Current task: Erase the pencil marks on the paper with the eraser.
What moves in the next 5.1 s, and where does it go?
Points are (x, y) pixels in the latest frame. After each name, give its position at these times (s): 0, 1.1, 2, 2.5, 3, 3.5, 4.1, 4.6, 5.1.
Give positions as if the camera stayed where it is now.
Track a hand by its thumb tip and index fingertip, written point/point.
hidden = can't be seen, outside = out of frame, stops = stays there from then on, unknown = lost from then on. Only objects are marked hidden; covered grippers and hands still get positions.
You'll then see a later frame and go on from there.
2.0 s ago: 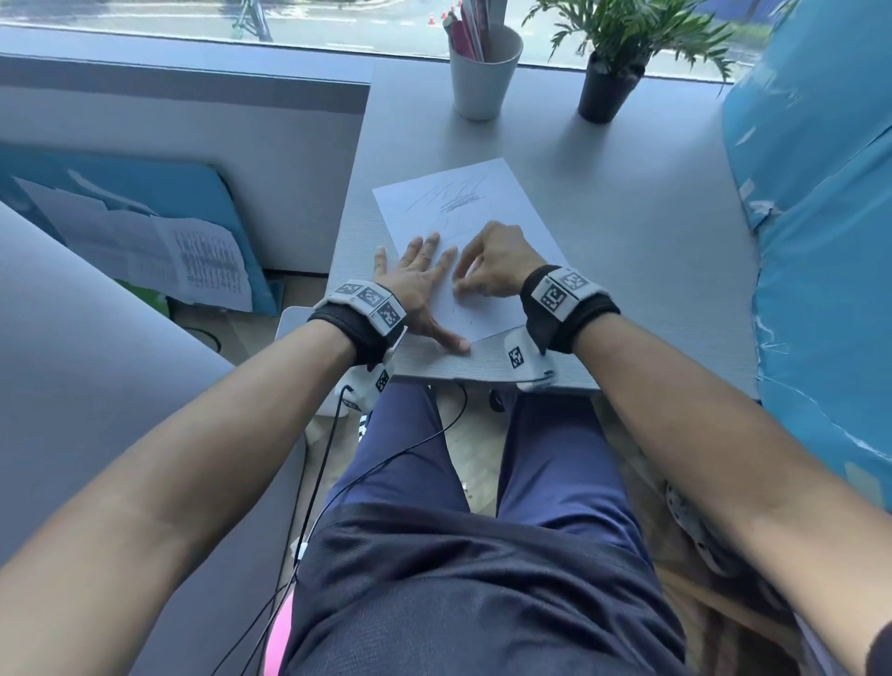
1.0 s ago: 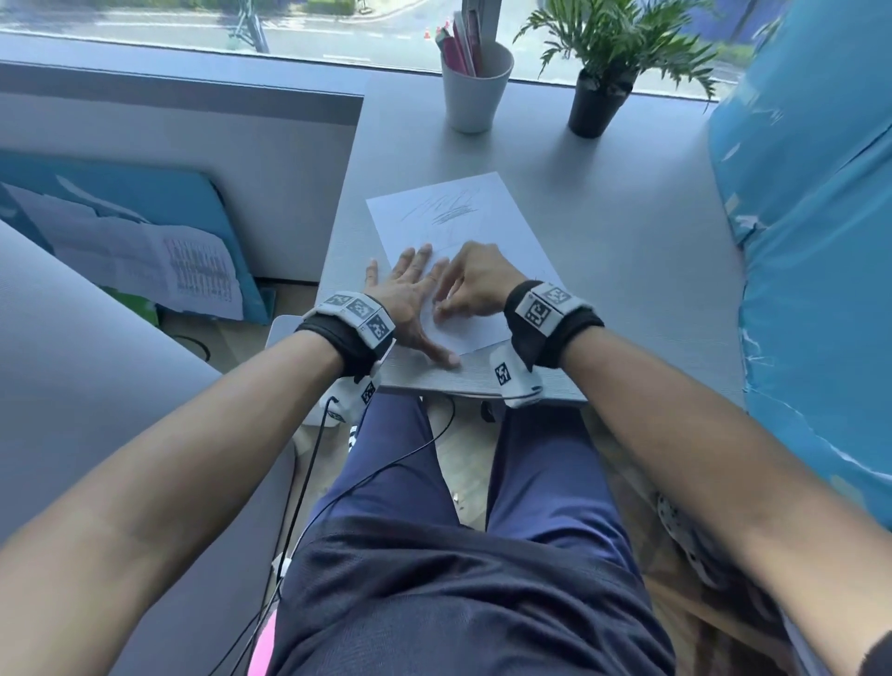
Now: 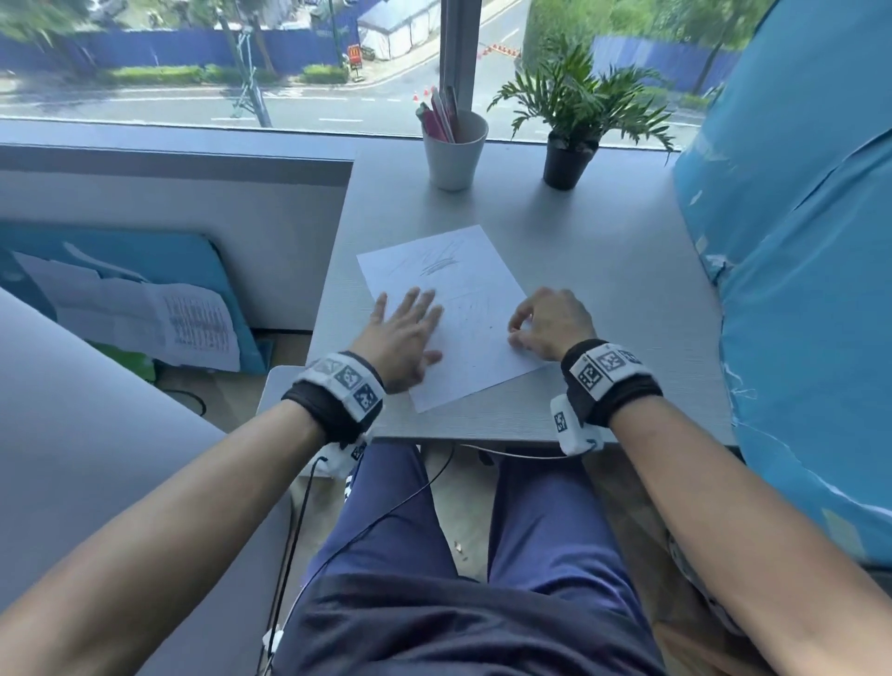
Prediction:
small eraser: (513, 339) (512, 328) (478, 329) (460, 358) (470, 337) (487, 309) (465, 344) (462, 356) (518, 311)
left hand: (443, 354)/(444, 303) (466, 379)/(459, 303) (461, 391)/(472, 301) (461, 391)/(473, 299) (458, 392)/(472, 302) (458, 393)/(473, 302) (458, 393)/(472, 301) (457, 394)/(472, 301) (453, 348)/(436, 287)
right hand: (511, 337)/(511, 331) (517, 325)/(510, 321) (477, 328)/(479, 323) (465, 357)/(467, 352) (470, 335)/(474, 330) (483, 309)/(487, 305) (470, 339)/(474, 340) (465, 357)/(469, 353) (516, 312)/(522, 309)

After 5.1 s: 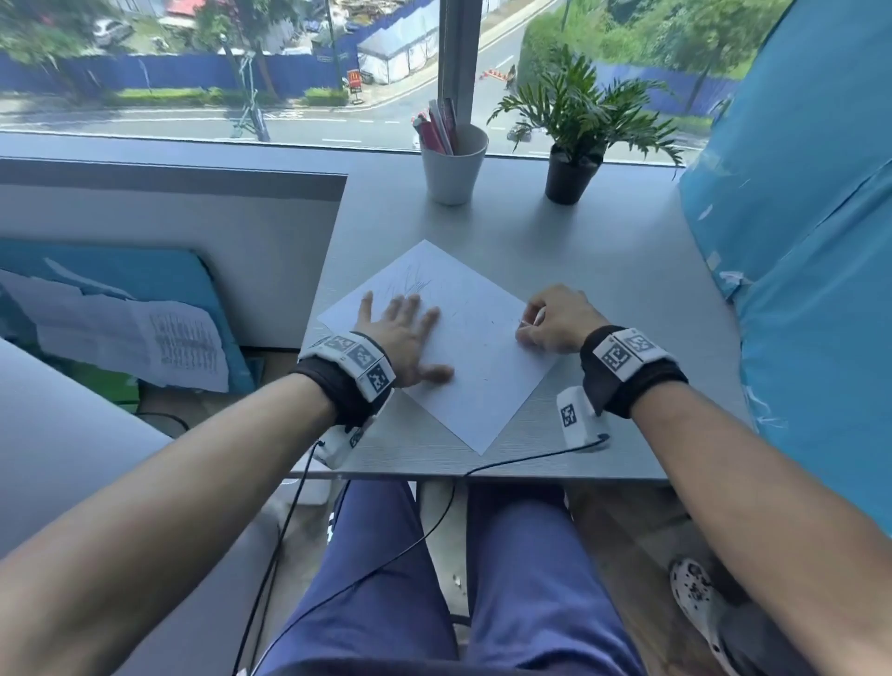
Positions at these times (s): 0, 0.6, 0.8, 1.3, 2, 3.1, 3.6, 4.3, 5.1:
small eraser: (523, 332) (522, 334) (516, 314) (508, 316) (509, 311) (521, 309) (536, 326) (537, 326) (462, 360)
left hand: (452, 372)/(434, 306) (492, 380)/(482, 306) (491, 389)/(494, 299) (489, 393)/(496, 295) (488, 394)/(498, 296) (491, 395)/(497, 297) (492, 385)/(478, 296) (506, 401)/(520, 342) (463, 410)/(473, 302)
right hand: (521, 333)/(527, 330) (522, 335)/(526, 327) (515, 319)/(519, 312) (508, 313)/(512, 309) (509, 311)/(513, 305) (519, 308)/(526, 305) (536, 329)/(543, 327) (532, 328)/(540, 322) (464, 352)/(467, 351)

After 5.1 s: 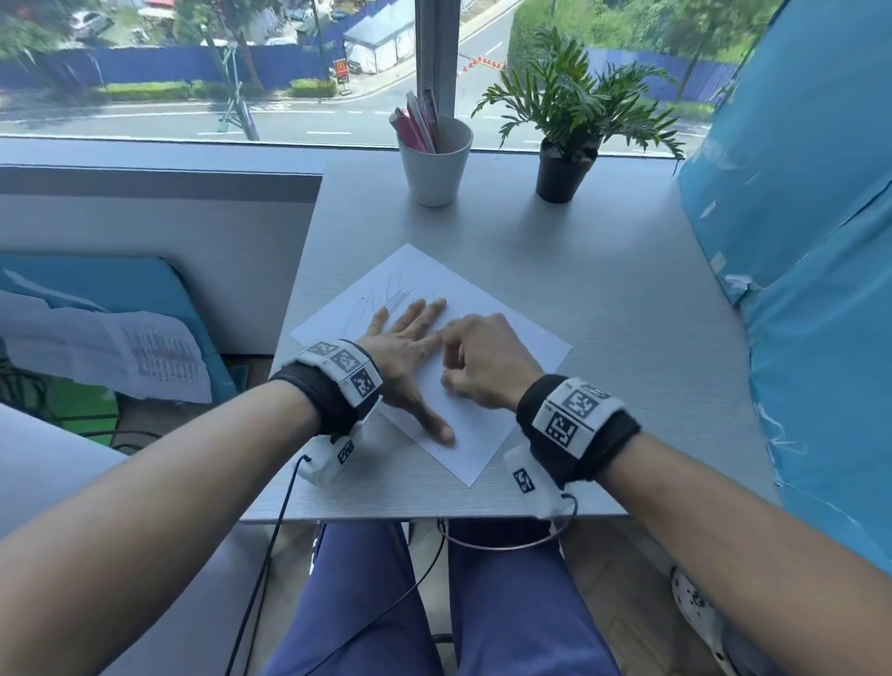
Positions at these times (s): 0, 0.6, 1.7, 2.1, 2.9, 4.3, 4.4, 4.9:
small eraser: (447, 383) (470, 342) (432, 403) (434, 396) (518, 348) (495, 351) (439, 363) (411, 350)
left hand: (449, 440)/(459, 316) (450, 441)/(459, 316) (450, 441)/(460, 314) (449, 441)/(459, 315) (485, 472)/(509, 402) (416, 433)/(398, 314) stops
right hand: (449, 375)/(452, 374) (471, 342)/(476, 340) (446, 397)/(446, 400) (442, 388)/(446, 391) (522, 343)/(525, 335) (502, 346)/(495, 348) (446, 361)/(438, 359) (414, 348)/(411, 344)

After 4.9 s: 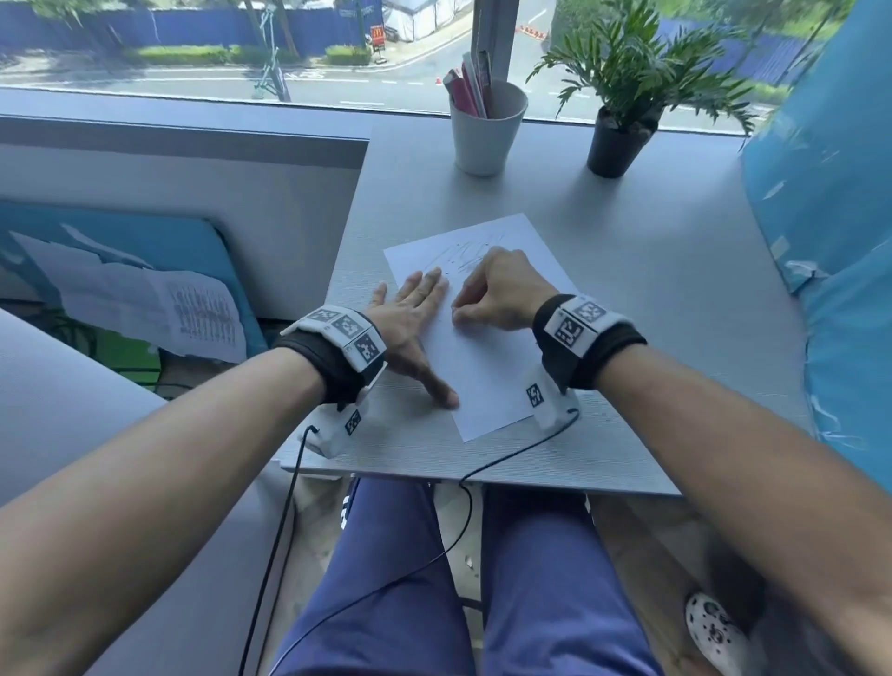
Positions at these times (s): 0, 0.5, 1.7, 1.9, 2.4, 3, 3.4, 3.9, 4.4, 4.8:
small eraser: (456, 318) (455, 312) (468, 311) (464, 356) (478, 306) (472, 359) (474, 343) (477, 358) (483, 328) (486, 326)
left hand: (458, 401)/(443, 278) (453, 404)/(457, 281) (468, 405)/(457, 283) (466, 406)/(458, 283) (467, 406)/(469, 286) (468, 407)/(470, 282) (491, 391)/(470, 284) (491, 397)/(473, 283) (485, 401)/(485, 276) (479, 406)/(488, 275)
right hand: (458, 316)/(456, 312) (455, 313)/(458, 306) (465, 310)/(473, 303) (463, 360)/(469, 353) (477, 307)/(489, 303) (470, 361)/(481, 351) (475, 342)/(484, 336) (477, 361)/(486, 351) (485, 334)/(495, 322) (487, 331)/(496, 320)

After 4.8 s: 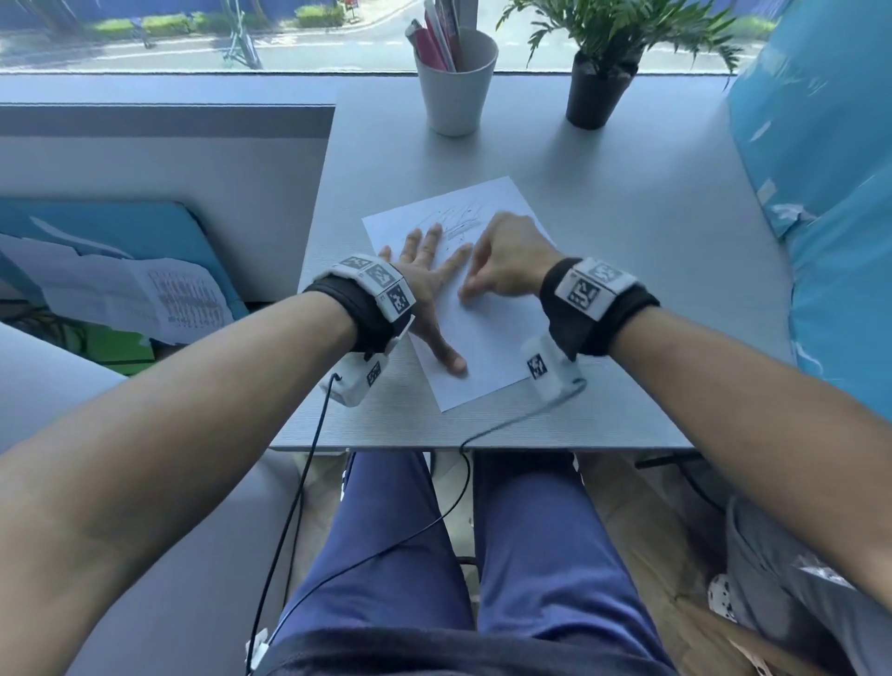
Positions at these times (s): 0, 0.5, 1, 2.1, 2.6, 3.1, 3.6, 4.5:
small eraser: (464, 294) (469, 257) (471, 279) (476, 263) (484, 258) (480, 293) (487, 299) (489, 290)
right hand: (466, 298)/(474, 287) (470, 264)/(479, 255) (473, 281)/(480, 277) (477, 266)/(488, 259) (483, 261)/(490, 256) (483, 296)/(495, 288) (490, 301)/(504, 295) (490, 291)/(501, 283)

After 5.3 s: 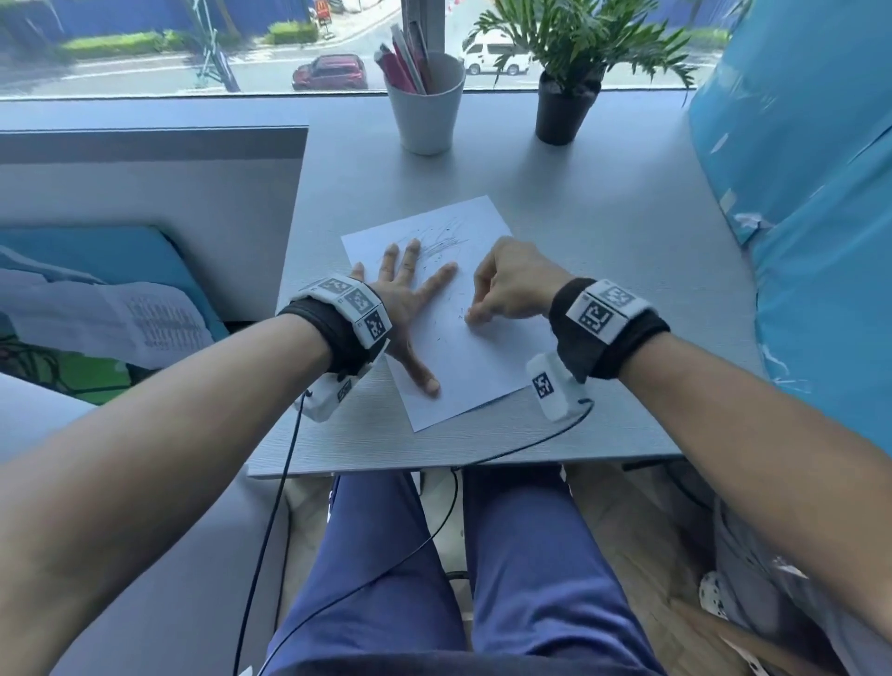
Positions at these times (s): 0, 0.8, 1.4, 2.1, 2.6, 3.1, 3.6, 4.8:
small eraser: (471, 321) (467, 315) (475, 297) (474, 317) (480, 269) (483, 316) (493, 275) (494, 292)
left hand: (436, 397)/(451, 261) (482, 354)/(481, 245) (480, 355)/(485, 250) (481, 356)/(485, 249) (480, 355)/(487, 249) (478, 357)/(485, 249) (479, 356)/(487, 249) (475, 355)/(495, 252)
right hand: (474, 319)/(484, 312) (470, 316)/(481, 305) (479, 297)/(486, 294) (475, 318)/(483, 310) (479, 276)/(489, 267) (482, 320)/(494, 312) (492, 276)/(503, 269) (498, 294)/(509, 286)

